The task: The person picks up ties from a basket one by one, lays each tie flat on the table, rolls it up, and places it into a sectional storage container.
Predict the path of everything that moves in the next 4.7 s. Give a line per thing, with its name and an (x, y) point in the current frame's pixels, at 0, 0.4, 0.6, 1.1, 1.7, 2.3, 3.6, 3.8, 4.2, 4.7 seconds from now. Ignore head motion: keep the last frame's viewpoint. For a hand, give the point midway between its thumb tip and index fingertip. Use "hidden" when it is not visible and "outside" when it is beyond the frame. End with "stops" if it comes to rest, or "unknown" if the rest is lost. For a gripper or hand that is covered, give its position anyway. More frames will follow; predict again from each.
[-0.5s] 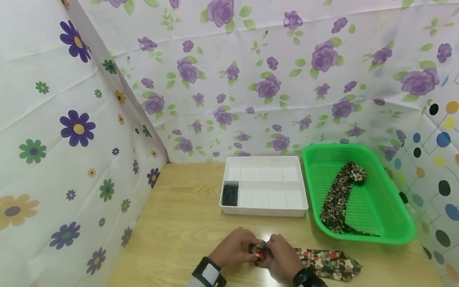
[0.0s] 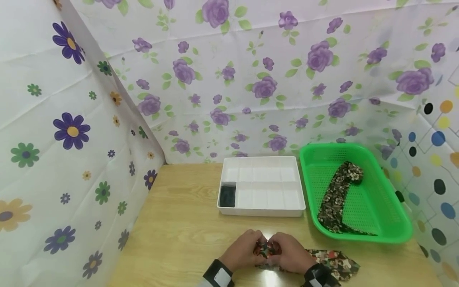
red and green floral tie: (268, 250) (264, 255) (265, 255) (268, 256) (276, 255) (276, 260) (288, 265) (289, 267) (283, 264) (281, 262)
left hand: (263, 251) (257, 253) (257, 253) (260, 255) (274, 253) (275, 261) (280, 261) (282, 260) (276, 259) (273, 258)
right hand: (262, 250) (265, 254) (266, 255) (270, 259) (275, 256) (269, 256) (283, 260) (285, 264) (283, 262) (282, 259)

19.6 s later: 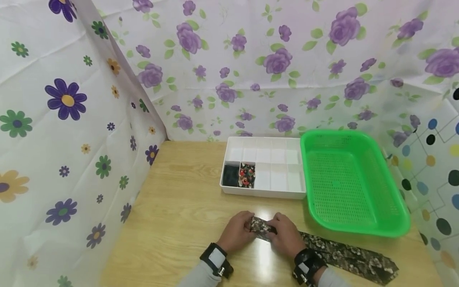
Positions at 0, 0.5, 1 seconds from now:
left hand: (253, 223) (261, 224) (270, 225)
right hand: (262, 227) (265, 227) (275, 227)

